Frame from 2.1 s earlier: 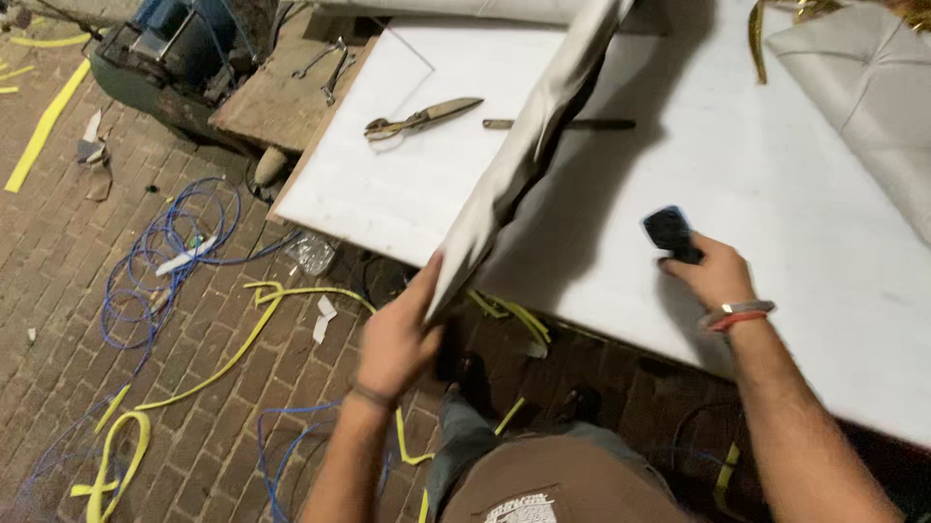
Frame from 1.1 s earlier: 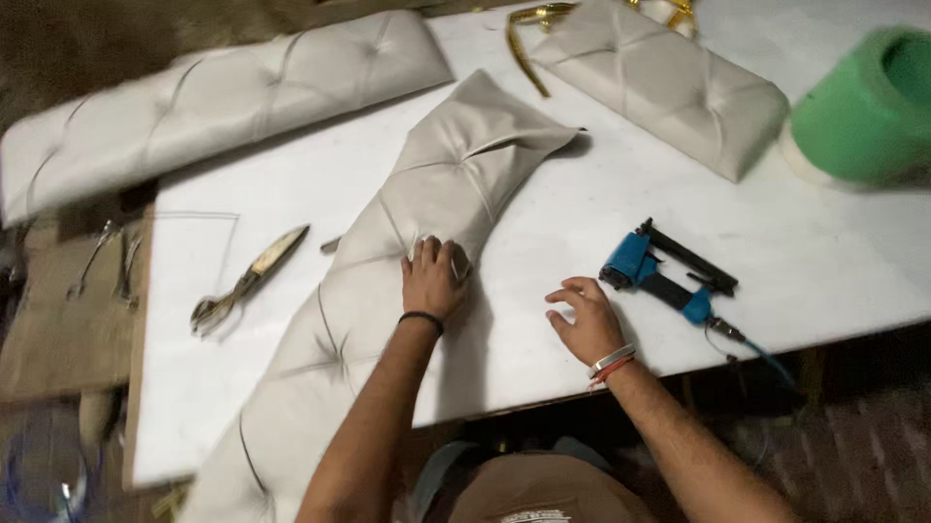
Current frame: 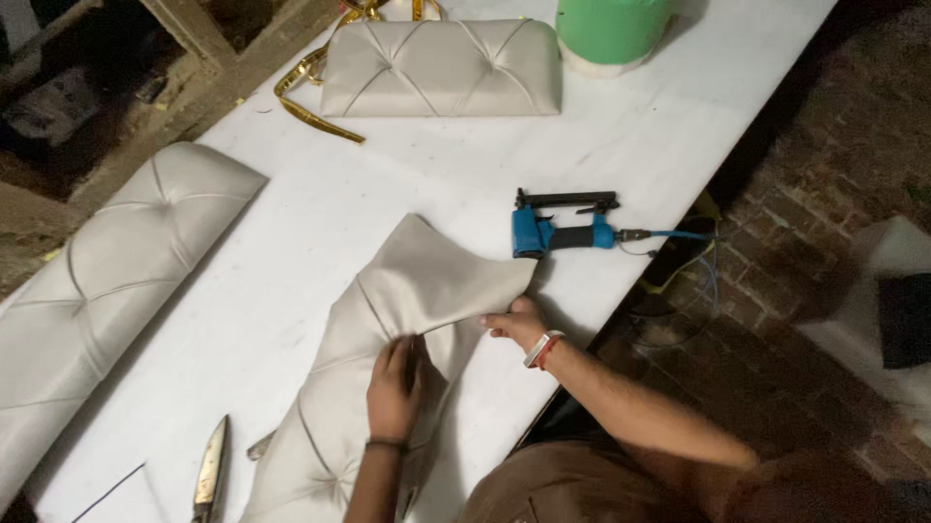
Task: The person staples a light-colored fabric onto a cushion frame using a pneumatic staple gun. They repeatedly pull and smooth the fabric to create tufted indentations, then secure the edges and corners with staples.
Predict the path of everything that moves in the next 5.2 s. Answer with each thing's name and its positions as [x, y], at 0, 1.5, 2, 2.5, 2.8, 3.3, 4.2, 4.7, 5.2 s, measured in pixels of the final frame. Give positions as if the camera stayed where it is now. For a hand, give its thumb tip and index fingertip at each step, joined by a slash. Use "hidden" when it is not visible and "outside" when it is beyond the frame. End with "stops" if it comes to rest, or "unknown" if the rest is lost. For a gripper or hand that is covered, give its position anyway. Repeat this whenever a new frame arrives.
long tufted cushion panel with loose cream fabric: [335, 443] [322, 470] [321, 479] [324, 455] [289, 419] [277, 373] [325, 383] [325, 376] [329, 367]
blue and black pneumatic staple gun: [563, 225] [563, 225] [563, 225] [563, 225] [563, 225] [563, 225] [548, 218] [438, 193] [427, 196]
left hand: [418, 361]/[408, 335] [430, 409]/[407, 345] [396, 469]/[364, 412] [355, 500]/[321, 446] [319, 354]/[293, 317] [321, 201]/[326, 188] [355, 203]/[340, 174] [360, 206]/[344, 169] [368, 218]/[349, 170]
right hand: [481, 319]/[484, 307] [478, 308]/[491, 308] [472, 301]/[482, 304] [464, 245]/[464, 227] [393, 196]/[394, 181] [360, 193]/[362, 181] [534, 271]/[524, 197] [434, 219]/[440, 213] [423, 221]/[427, 213]

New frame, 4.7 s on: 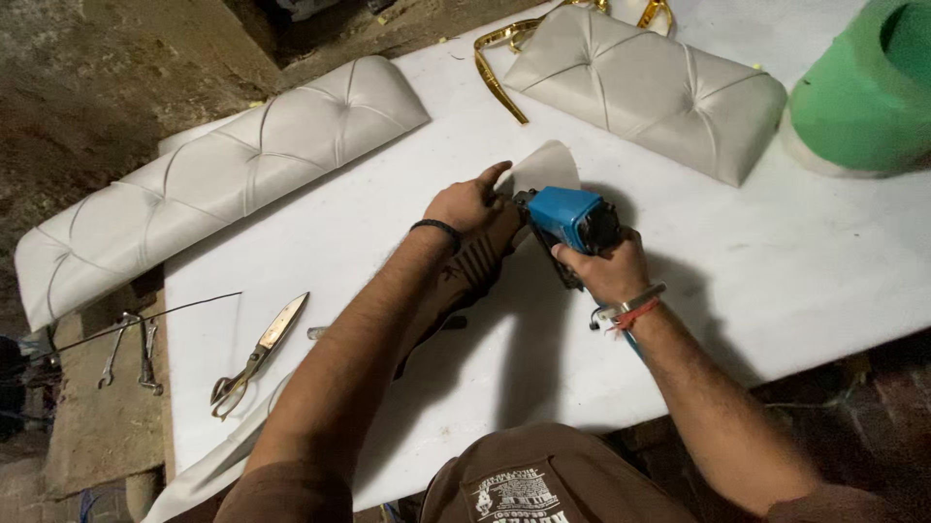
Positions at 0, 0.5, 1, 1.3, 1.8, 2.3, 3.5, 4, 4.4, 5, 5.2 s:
long tufted cushion panel with loose cream fabric: [396, 331] [403, 327] [400, 326] [401, 327] [389, 393] [380, 391] [388, 384] [387, 384] [390, 376] [393, 380] [395, 386]
blue and black pneumatic staple gun: [579, 232] [567, 228] [567, 231] [563, 229] [663, 246] [655, 262] stops
left hand: [501, 203]/[506, 162] [502, 217]/[510, 166] [503, 217]/[510, 165] [498, 216]/[507, 160] [400, 409]/[396, 353] [460, 404]/[449, 366] [475, 277]/[478, 290] [461, 295]/[459, 291] [407, 360]/[406, 355] [421, 369]/[423, 364] [426, 367]/[426, 365]
right hand: [561, 253]/[570, 249] [550, 247]/[558, 241] [549, 248]/[558, 245] [549, 248]/[560, 243] [632, 260]/[652, 234] [525, 269]/[521, 251] [470, 275]/[468, 276] [460, 273]/[462, 269] [420, 354]/[423, 348] [439, 363]/[444, 360] [438, 360]/[443, 361]

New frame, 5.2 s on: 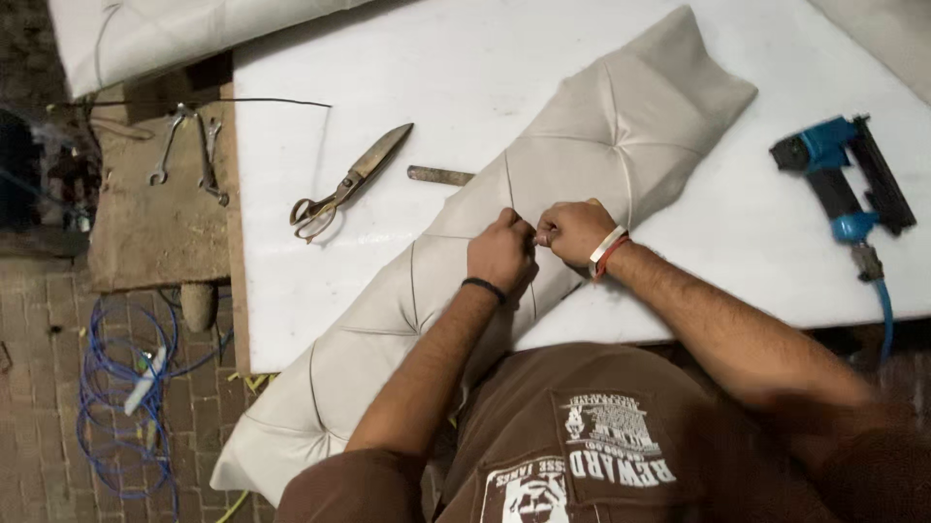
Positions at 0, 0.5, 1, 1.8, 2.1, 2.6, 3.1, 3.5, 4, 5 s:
left hand: [531, 241]/[528, 239] [524, 235]/[520, 233] [526, 242]/[529, 241] [517, 224]/[517, 217] [517, 221]/[518, 218] [429, 247]/[425, 241] [499, 238]/[491, 229] [497, 244]/[494, 240] [476, 244]/[477, 233] [522, 238]/[527, 217]
right hand: [540, 236]/[544, 239] [555, 240]/[561, 243] [552, 245]/[555, 248] [601, 140]/[612, 147] [604, 131]/[605, 135] [543, 195]/[542, 188] [514, 235]/[516, 226] [511, 234]/[517, 231] [542, 236]/[543, 227] [526, 243]/[529, 244]

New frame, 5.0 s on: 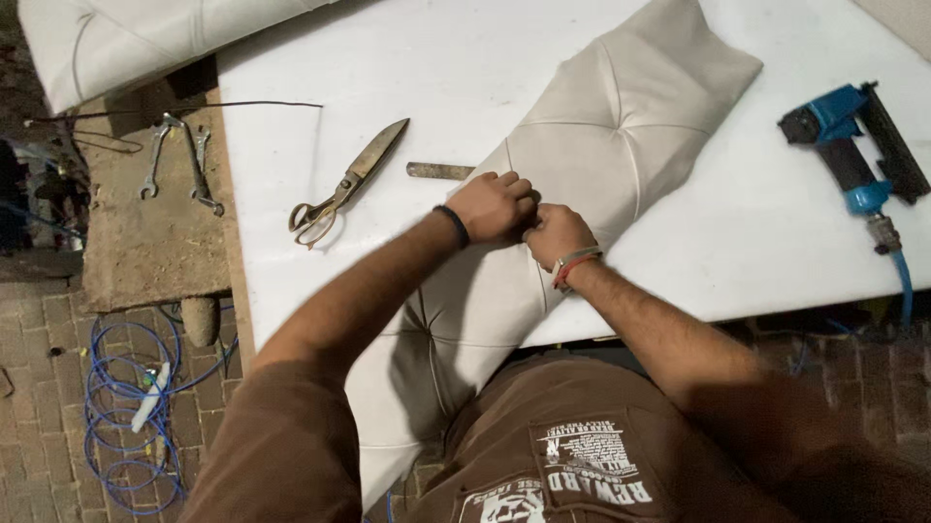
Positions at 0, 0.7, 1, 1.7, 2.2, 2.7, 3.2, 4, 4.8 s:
long tufted cushion panel with loose cream fabric: [487, 254] [485, 244] [487, 237] [461, 235] [493, 246] [490, 246] [468, 231] [447, 225] [427, 224]
left hand: [527, 228]/[531, 205] [512, 244]/[508, 239] [521, 226]/[515, 222] [408, 308]/[403, 303] [446, 314]/[445, 308] [456, 317]/[451, 317] [416, 293]/[414, 290] [395, 279]/[388, 288] [325, 364]/[316, 366]
right hand: [532, 233]/[535, 234] [538, 227]/[542, 216] [541, 219]/[538, 210] [455, 298]/[452, 286] [459, 316]/[466, 306] [463, 319]/[467, 310] [409, 275]/[435, 263] [377, 268]/[388, 267] [308, 353]/[303, 358]

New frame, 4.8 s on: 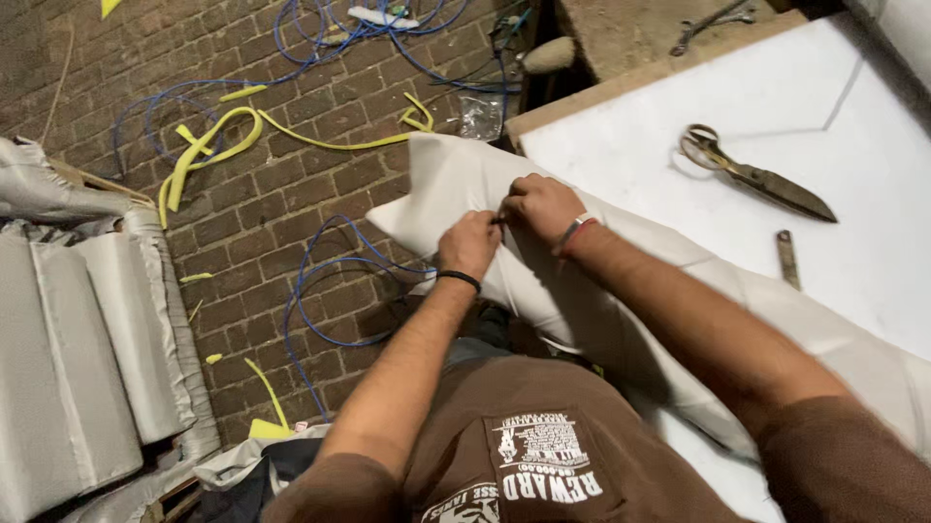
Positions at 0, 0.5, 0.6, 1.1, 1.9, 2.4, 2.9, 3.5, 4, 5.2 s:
long tufted cushion panel with loose cream fabric: [684, 312] [675, 305] [687, 296] [711, 295] [711, 362] [710, 377] [701, 369] [703, 370] [705, 357] [684, 371]
left hand: [499, 228]/[493, 219] [501, 227]/[499, 216] [518, 213]/[515, 200] [550, 201]/[547, 188] [540, 233]/[551, 223] [600, 291]/[619, 283] [550, 256]/[575, 241] [606, 340]/[605, 324] [634, 320]/[628, 311] [540, 263]/[543, 258]
right hand: [514, 214]/[505, 209] [518, 209]/[514, 202] [534, 202]/[533, 192] [565, 192]/[567, 182] [713, 339]/[715, 334] [655, 342]/[656, 319] [665, 345]/[660, 332] [647, 341]/[646, 333] [652, 327]/[648, 314] [543, 274]/[545, 283]

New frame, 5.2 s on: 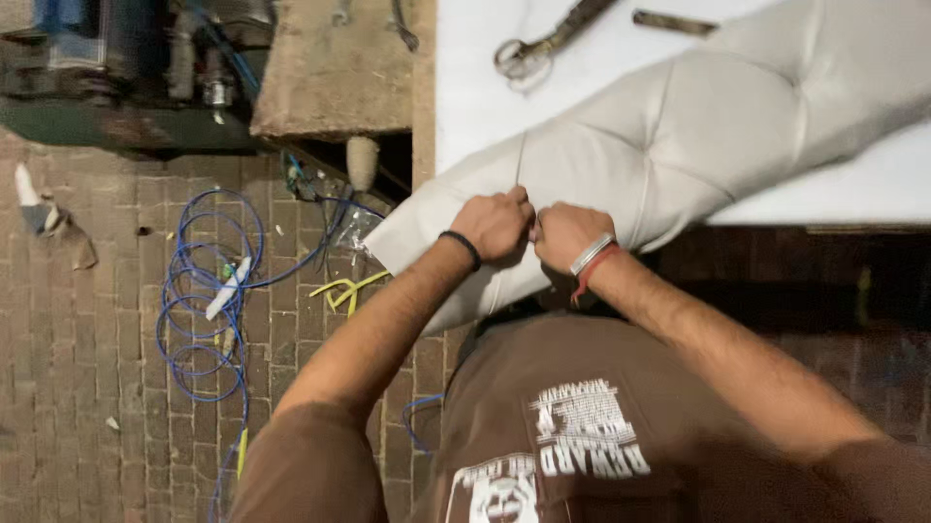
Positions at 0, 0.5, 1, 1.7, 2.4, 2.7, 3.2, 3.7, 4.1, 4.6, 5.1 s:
long tufted cushion panel with loose cream fabric: [691, 131] [702, 126] [690, 109] [685, 108] [706, 131] outside outside [769, 2] outside outside [744, 4]
left hand: [523, 230]/[519, 225] [475, 217]/[474, 212] [510, 223]/[500, 232] [488, 222]/[463, 214] [608, 239]/[657, 194] [691, 250]/[705, 128] [681, 178]/[624, 104] outside outside outside outside
right hand: [536, 231]/[544, 232] [552, 233]/[549, 226] [514, 223]/[512, 220] [495, 216]/[492, 209] [784, 225]/[788, 217] outside outside outside outside outside outside

